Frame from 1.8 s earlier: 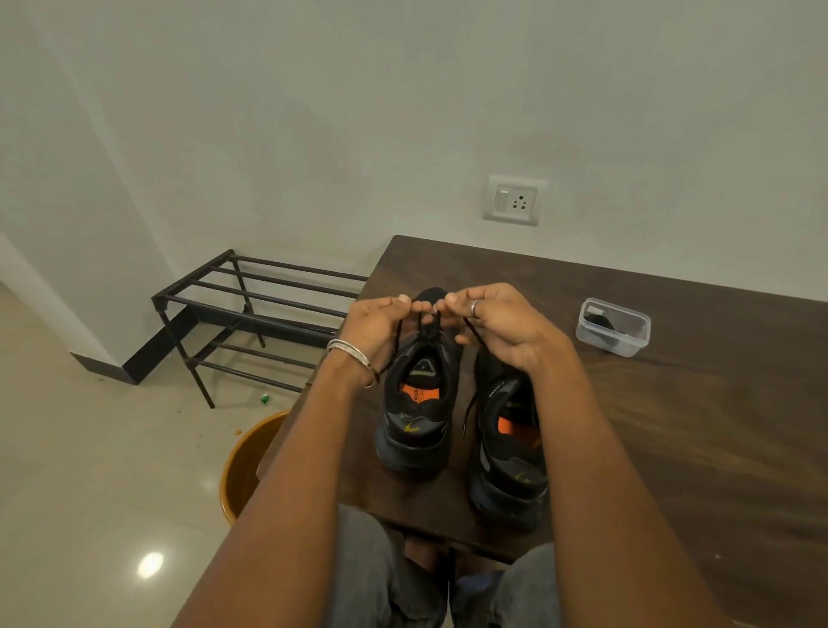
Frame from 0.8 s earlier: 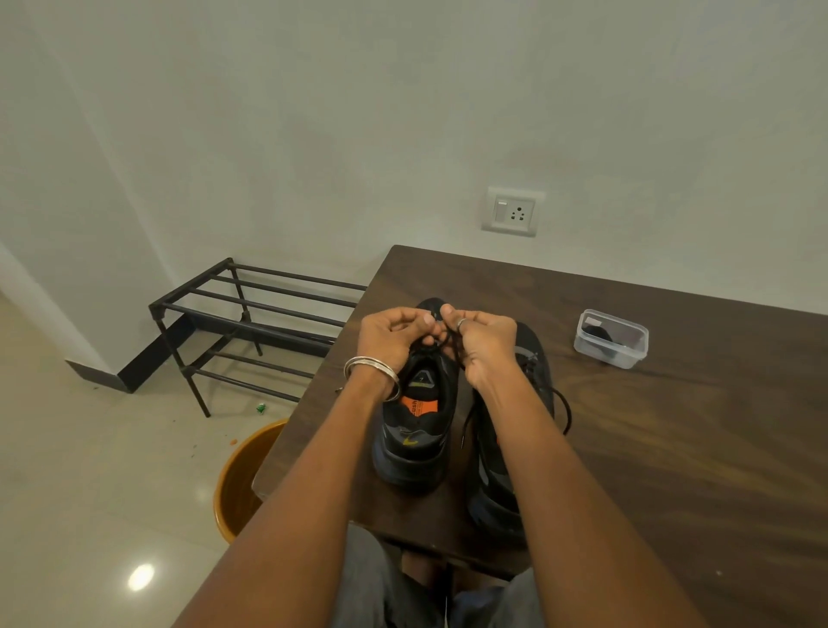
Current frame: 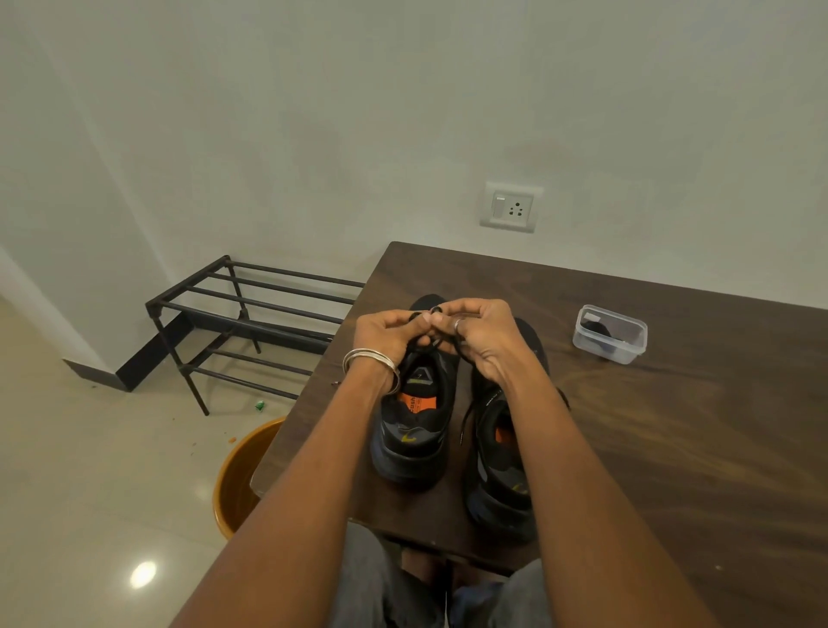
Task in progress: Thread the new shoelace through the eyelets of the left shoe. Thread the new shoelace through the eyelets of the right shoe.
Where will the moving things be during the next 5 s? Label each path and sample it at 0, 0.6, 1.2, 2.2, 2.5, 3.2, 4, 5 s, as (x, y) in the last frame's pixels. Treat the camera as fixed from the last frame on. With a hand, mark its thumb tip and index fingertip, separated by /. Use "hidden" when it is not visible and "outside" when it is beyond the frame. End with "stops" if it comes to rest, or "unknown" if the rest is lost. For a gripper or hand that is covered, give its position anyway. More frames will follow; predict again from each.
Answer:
black shoelace of the left sneaker: (430, 325) (429, 330) (424, 328) (417, 322) (418, 327) (428, 338) (424, 345) (402, 344)
black shoelace of the right sneaker: (471, 409) (471, 409) (471, 409) (471, 409) (471, 409) (471, 409) (471, 409) (518, 375)
left hand: (430, 320)/(427, 316) (428, 320)/(431, 309) (421, 326)/(414, 344) (398, 337)/(422, 317) (415, 328)/(422, 316) (391, 323)/(397, 340) (415, 366)/(410, 344) (498, 344)/(496, 336)
right hand: (433, 320)/(432, 318) (439, 321)/(429, 323) (434, 338)/(426, 323) (432, 320)/(427, 317) (430, 322)/(425, 318) (473, 346)/(470, 357) (431, 377)/(444, 365) (541, 379)/(539, 370)

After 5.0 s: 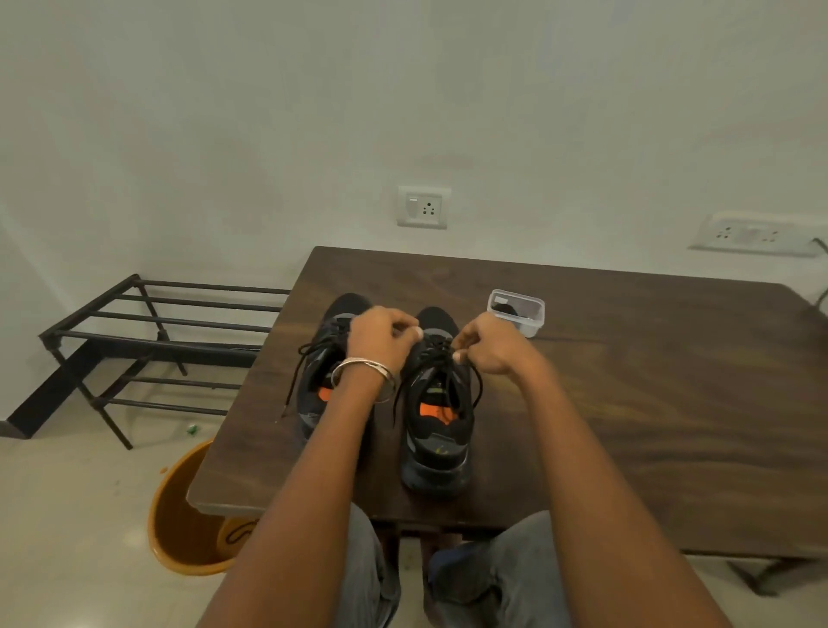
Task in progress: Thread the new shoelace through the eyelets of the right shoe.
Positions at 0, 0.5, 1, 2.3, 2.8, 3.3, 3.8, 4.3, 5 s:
black right sneaker with orange insole: (437, 399) (442, 397) (443, 396) (444, 396) (443, 396) (444, 397) (444, 397) (449, 388) (456, 384)
black shoelace of the right sneaker: (436, 355) (455, 358) (488, 352) (451, 355) (468, 334) (498, 332) (449, 353) (454, 346) (465, 345)
left hand: (415, 330)/(414, 323) (446, 359)/(450, 345) (447, 364)/(438, 354) (438, 348)/(433, 361) (431, 348)/(437, 355) (419, 292)/(416, 305) (415, 333)/(407, 333) (448, 366)/(448, 345) (459, 337)/(452, 330)
right hand: (456, 356)/(455, 349) (471, 348)/(466, 348) (570, 299)/(553, 291) (448, 367)/(455, 363) (461, 286)/(479, 317) (596, 307)/(590, 315) (500, 335)/(515, 333) (462, 375)/(480, 359) (467, 372)/(486, 367)

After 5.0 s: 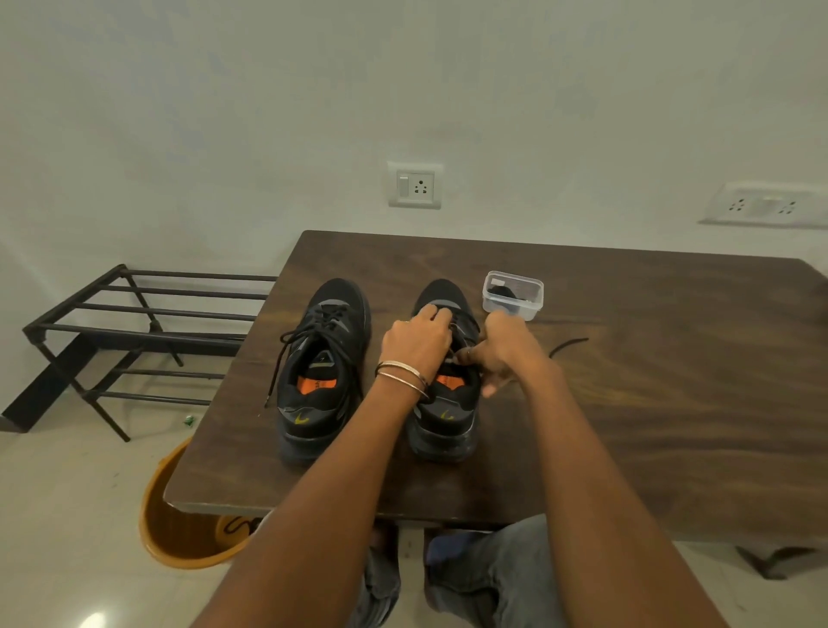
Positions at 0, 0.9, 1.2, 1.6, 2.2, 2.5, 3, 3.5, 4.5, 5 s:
black shoelace of the right sneaker: (454, 331) (436, 327) (445, 325) (440, 324) (455, 327) (431, 325) (455, 331) (429, 325) (433, 323) (437, 327)
left hand: (447, 322)/(440, 315) (411, 305)/(413, 320) (436, 311)/(435, 295) (415, 299)/(417, 309) (445, 328)/(444, 324) (398, 300)/(401, 312) (445, 332)/(453, 323) (398, 312)/(402, 315) (394, 306)/(383, 298) (437, 346)/(413, 340)
right hand: (456, 360)/(476, 354) (452, 365)/(467, 361) (446, 362)/(459, 357) (445, 362)/(451, 360) (444, 363)/(454, 357) (447, 365)/(456, 358) (446, 367)/(452, 362) (448, 366)/(455, 357) (449, 345)/(460, 322) (446, 349)/(444, 325)

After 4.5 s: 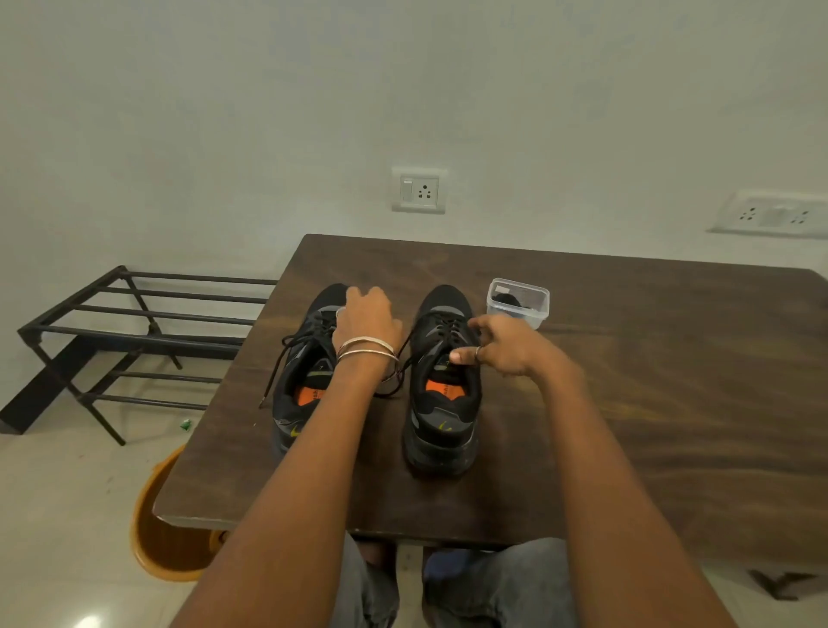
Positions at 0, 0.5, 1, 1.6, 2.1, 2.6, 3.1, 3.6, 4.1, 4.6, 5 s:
black shoelace of the right sneaker: (436, 333) (439, 336) (438, 333) (434, 331) (437, 329) (459, 329) (441, 331) (458, 335) (451, 328) (437, 330) (451, 332)
left hand: (395, 315)/(384, 306) (439, 357)/(415, 350) (430, 356)/(412, 352) (436, 352)/(414, 348) (434, 354)/(409, 354) (435, 357)/(416, 361) stops
right hand: (452, 356)/(464, 331) (449, 360)/(447, 335) (455, 331)/(457, 334) (446, 333)/(450, 329) (440, 339)/(445, 325) (513, 307)/(510, 306) (450, 331)/(457, 323) (495, 311)/(503, 286) (475, 315)/(474, 321) (439, 348)/(444, 333) (486, 318)/(476, 321)

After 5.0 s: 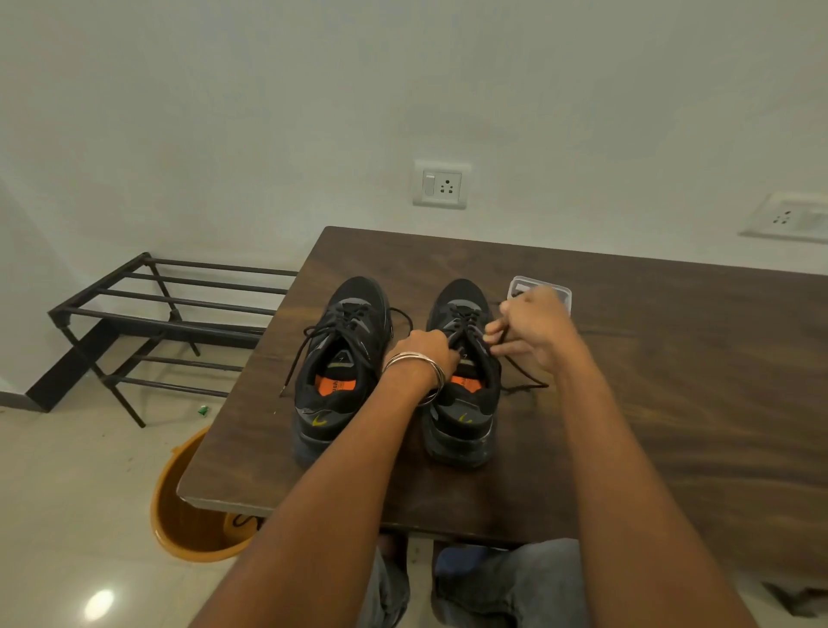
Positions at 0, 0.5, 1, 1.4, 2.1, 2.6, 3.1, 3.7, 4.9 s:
left hand: (454, 350)/(441, 359) (467, 307)/(464, 303) (473, 334)/(469, 314) (462, 311)/(460, 316) (467, 316)/(459, 321) (446, 291)/(443, 280) (453, 308)/(444, 319) (473, 323)/(465, 314) (467, 322)/(462, 318)
right hand: (510, 315)/(499, 318) (477, 330)/(489, 332) (486, 342)/(493, 344) (487, 344)/(496, 348) (475, 352)/(492, 359) (475, 349)/(494, 355) stops

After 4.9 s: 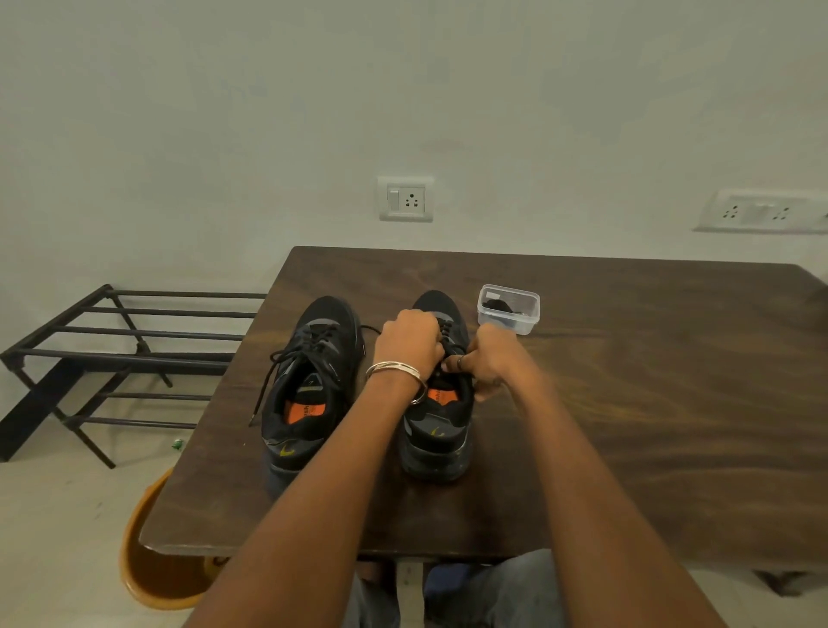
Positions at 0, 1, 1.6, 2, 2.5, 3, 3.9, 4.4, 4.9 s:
black shoelace of the right sneaker: (445, 337) (441, 335) (438, 334) (440, 336) (431, 337) (434, 333) (438, 332) (427, 333) (454, 333)
left hand: (435, 336)/(430, 332) (430, 327)/(419, 340) (422, 324)/(421, 317) (424, 329)/(411, 341) (393, 341)/(399, 349) (435, 351)/(416, 353) (420, 354)/(399, 356) (423, 353)/(403, 367) (423, 352)/(410, 367)
right hand: (445, 365)/(462, 363) (439, 365)/(458, 372) (438, 368)/(455, 376) (445, 366)/(456, 377) (448, 365)/(461, 370) (442, 333)/(440, 319) (456, 331)/(457, 335) (437, 335)/(441, 335) (485, 311)/(475, 309)

